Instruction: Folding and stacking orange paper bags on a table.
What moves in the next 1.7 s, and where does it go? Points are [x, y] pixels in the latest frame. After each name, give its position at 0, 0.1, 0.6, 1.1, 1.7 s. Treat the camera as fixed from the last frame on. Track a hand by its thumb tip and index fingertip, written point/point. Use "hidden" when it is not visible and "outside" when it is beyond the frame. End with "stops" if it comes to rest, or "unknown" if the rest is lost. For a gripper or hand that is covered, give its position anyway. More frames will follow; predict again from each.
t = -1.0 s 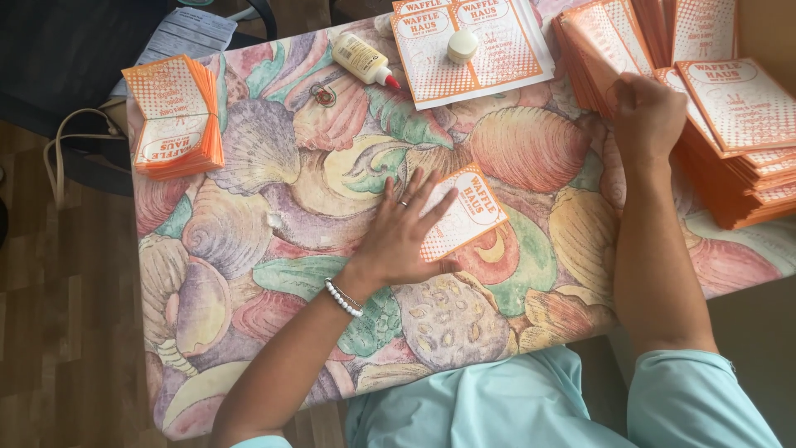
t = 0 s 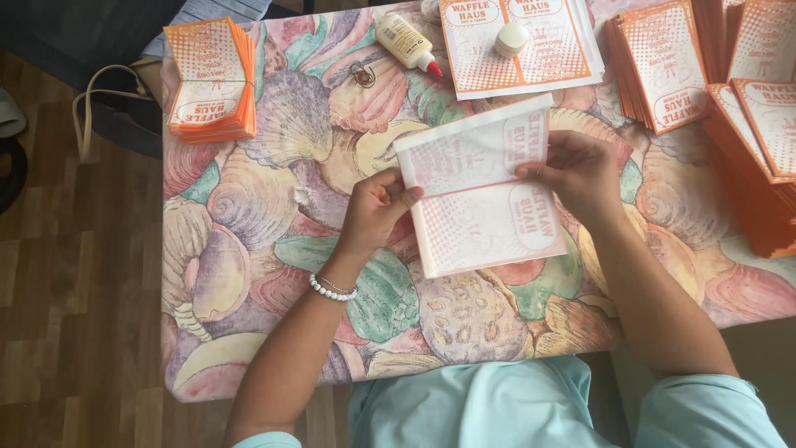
bunch of orange-printed paper bag sheets: [480, 189] [485, 191] [335, 101] [473, 187] [377, 118]
folded orange and white paper bag: hidden hidden [480, 204] [502, 245] [502, 245]
left hand: [427, 188]/[427, 179] [419, 182]/[424, 179] [278, 130]/[278, 122] [406, 171]/[411, 168] [311, 140]/[312, 136]
right hand: [508, 174]/[522, 144] [517, 167]/[528, 145] [528, 182]/[506, 180] [513, 169]/[525, 153] [525, 181]/[507, 183]

